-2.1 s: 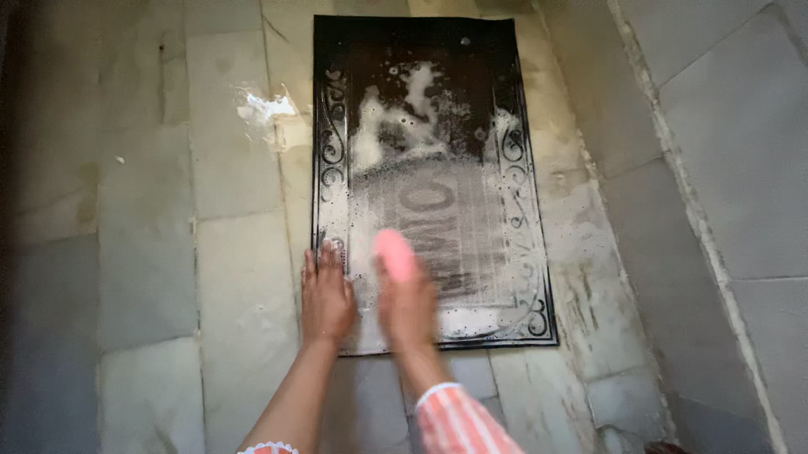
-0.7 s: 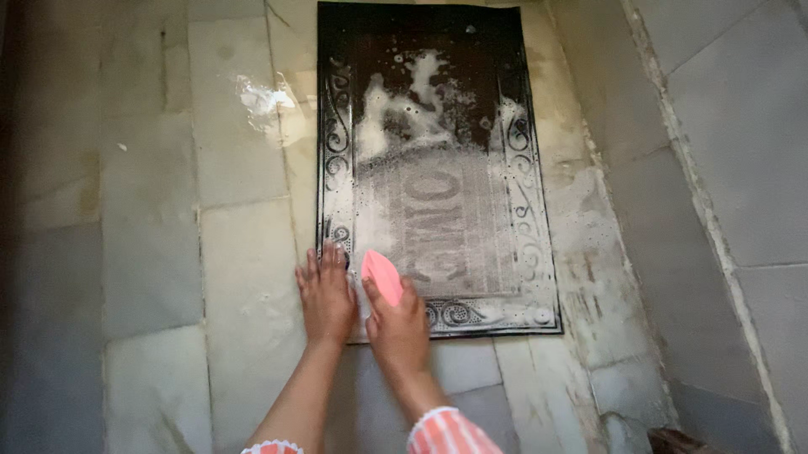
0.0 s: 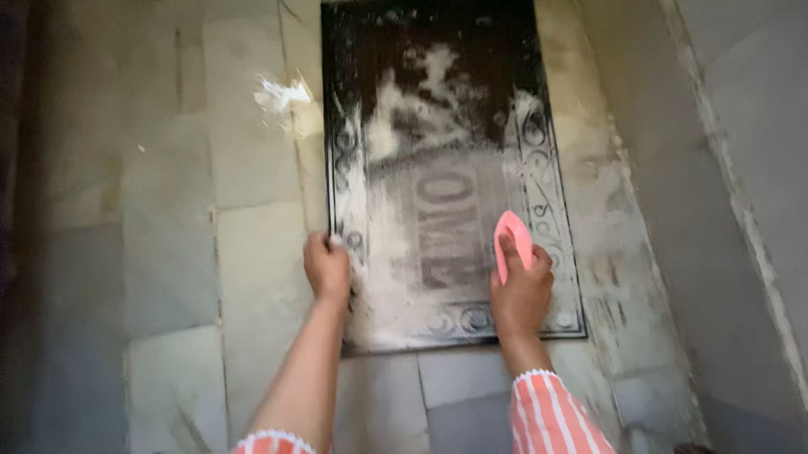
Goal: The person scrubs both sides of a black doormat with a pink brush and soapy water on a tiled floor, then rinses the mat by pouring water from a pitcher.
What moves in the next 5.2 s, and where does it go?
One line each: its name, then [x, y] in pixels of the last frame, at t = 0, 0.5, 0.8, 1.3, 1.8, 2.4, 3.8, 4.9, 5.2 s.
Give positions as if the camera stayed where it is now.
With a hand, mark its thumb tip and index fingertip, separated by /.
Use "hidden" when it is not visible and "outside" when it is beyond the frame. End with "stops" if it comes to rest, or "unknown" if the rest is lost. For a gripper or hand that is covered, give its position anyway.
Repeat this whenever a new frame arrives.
black welcome doormat: [448, 164] [425, 204] [430, 207] [424, 194] [433, 193] [453, 206] [439, 195] stops
pink scrub brush: [513, 245] [532, 202] [513, 216] [534, 253] [562, 210] [581, 185] [376, 258] [612, 275] [427, 254]
left hand: [332, 240]/[328, 237] [402, 328]/[393, 323] [412, 325]/[405, 321] [344, 258]/[336, 257] [383, 288]/[374, 290] [452, 314]/[459, 328] [337, 265]/[316, 232] stops
right hand: [497, 272]/[505, 233] [521, 227]/[525, 186] [494, 244]/[509, 204] [513, 275]/[529, 242] [547, 231]/[557, 197] [562, 213]/[579, 175] [378, 288]/[364, 256] [606, 256]/[601, 251] [425, 270]/[422, 243]

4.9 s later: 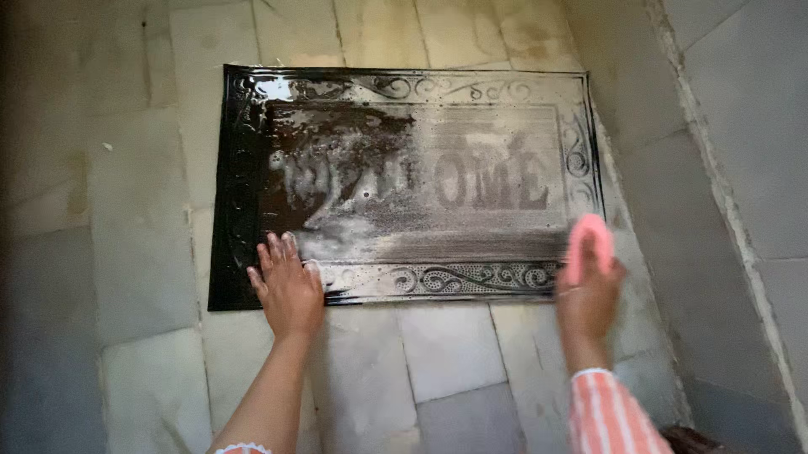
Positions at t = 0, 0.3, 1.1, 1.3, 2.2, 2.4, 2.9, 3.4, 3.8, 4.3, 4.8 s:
pink scrub brush: [588, 248] [395, 250] [393, 281] [428, 271] [427, 236] [577, 209] [249, 274] [380, 143] [322, 165] [225, 202] [414, 98]
left hand: [309, 267]/[285, 236] [312, 270]/[288, 239] [310, 268]/[283, 239] [309, 267]/[282, 237] [310, 265]/[272, 238] [290, 260]/[235, 249] [229, 266]/[211, 258] [222, 266]/[208, 255] [222, 267]/[211, 257] [229, 263]/[213, 242] [247, 252]/[216, 221]
right hand: [579, 230]/[576, 224] [396, 266]/[389, 239] [411, 307]/[390, 286] [440, 283]/[431, 274] [421, 243]/[414, 222] [549, 207]/[552, 188] [260, 277]/[250, 257] [373, 150]/[375, 140] [314, 179]/[317, 177] [221, 220]/[211, 195] [398, 97]/[406, 88]

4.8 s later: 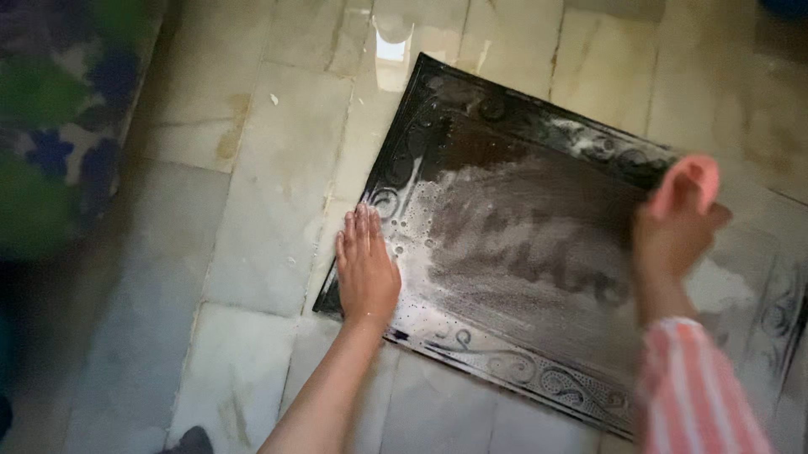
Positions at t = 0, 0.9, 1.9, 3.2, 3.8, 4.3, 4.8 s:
pink scrub brush: [687, 185] [399, 171] [392, 194] [600, 145] [414, 184] [739, 337] [490, 279]
left hand: [384, 254]/[369, 210] [380, 252]/[364, 212] [374, 240]/[353, 214] [375, 239]/[363, 203] [378, 233]/[367, 201] [376, 239]/[366, 206] [351, 265]/[337, 229]
right hand: [667, 177]/[679, 167] [412, 193]/[401, 177] [399, 221]/[382, 191] [584, 142]/[581, 128] [396, 199]/[412, 167] [723, 327]/[748, 316] [466, 283]/[473, 249]

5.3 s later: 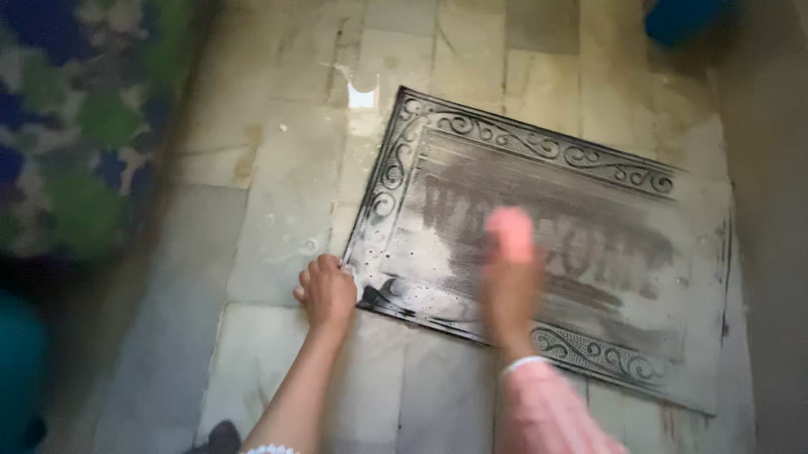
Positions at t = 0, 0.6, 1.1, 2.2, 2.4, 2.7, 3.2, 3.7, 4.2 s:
pink scrub brush: [510, 236] [388, 173] [357, 233] [643, 244] [647, 250] [444, 198] [681, 223] [525, 156] [501, 125]
left hand: [344, 271]/[334, 263] [329, 277]/[321, 272] [315, 274]/[320, 272] [416, 247]/[410, 218] [428, 248]/[422, 216] [426, 241]/[420, 213] [432, 237]/[421, 202] stops
right hand: [497, 238]/[493, 230] [392, 201]/[378, 169] [364, 246]/[369, 225] [616, 242]/[633, 225] [640, 243]/[658, 255] [435, 225]/[433, 191] [664, 226]/[669, 216] [514, 164]/[508, 151] [493, 135]/[488, 114]

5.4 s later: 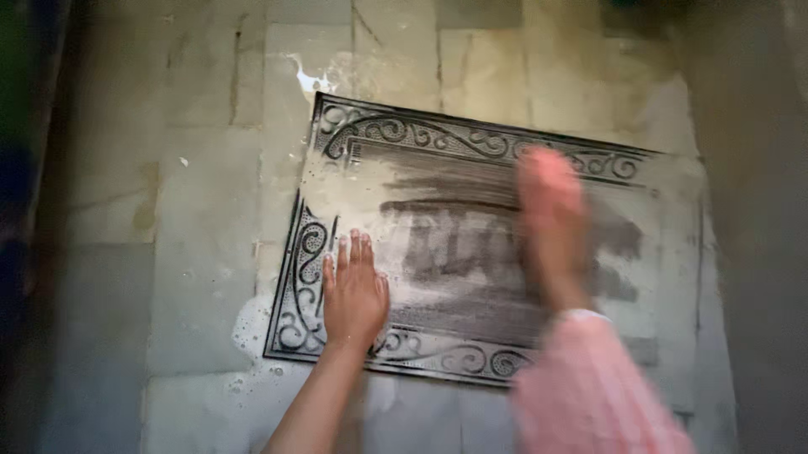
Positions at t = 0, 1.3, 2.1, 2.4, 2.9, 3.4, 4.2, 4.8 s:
black welcome doormat: [490, 246] [490, 246] [490, 246] [490, 246] [490, 246] [490, 246] [490, 246] [490, 265]
pink scrub brush: [549, 180] [507, 322] [467, 329] [393, 329] [509, 299] [309, 232] [397, 296] [627, 315]
left hand: [381, 278]/[363, 238] [330, 284]/[303, 251] [302, 285]/[292, 279] [303, 283]/[292, 279] [289, 278]/[292, 276] [276, 284]/[284, 286] [284, 284]/[279, 281] [281, 214]/[264, 216]
right hand: [528, 186]/[529, 171] [488, 328]/[482, 303] [470, 346]/[458, 324] [389, 337]/[388, 306] [493, 309]/[489, 280] [321, 250]/[322, 221] [427, 329]/[389, 293] [608, 342]/[628, 286]

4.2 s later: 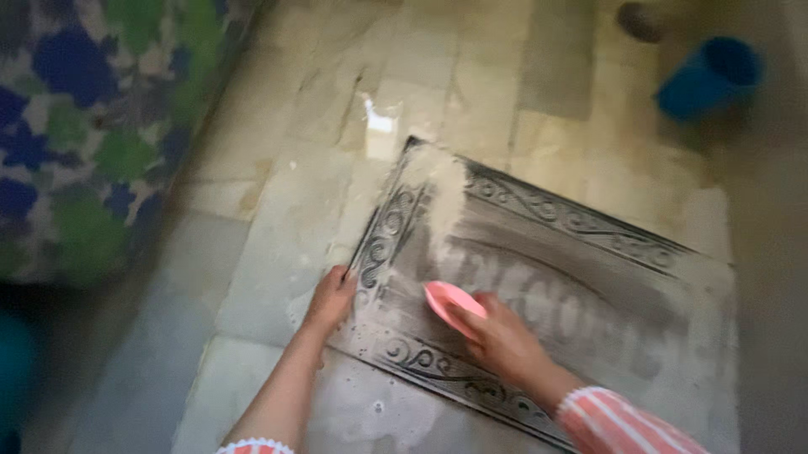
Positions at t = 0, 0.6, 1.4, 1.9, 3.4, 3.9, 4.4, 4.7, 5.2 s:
black welcome doormat: [540, 300] [534, 307] [395, 66] [451, 258] [485, 260] [517, 295] [534, 292] stops
pink scrub brush: [454, 306] [654, 371] [733, 373] [739, 372] [601, 308] [430, 274] [670, 343] [511, 312] [704, 404]
left hand: [355, 276]/[349, 274] [399, 211]/[382, 210] outside [596, 364]/[588, 365] [322, 264]/[313, 268] [356, 328]/[329, 330] [381, 310]/[356, 274] [392, 314]/[370, 280] [392, 311]/[369, 277]
right hand: [472, 342]/[449, 302] [634, 388]/[658, 347] [713, 389]/[745, 352] [725, 400]/[756, 355] [586, 336]/[605, 297] [423, 305]/[432, 276] [645, 341]/[653, 321] [503, 337]/[505, 303] [682, 388]/[677, 371]

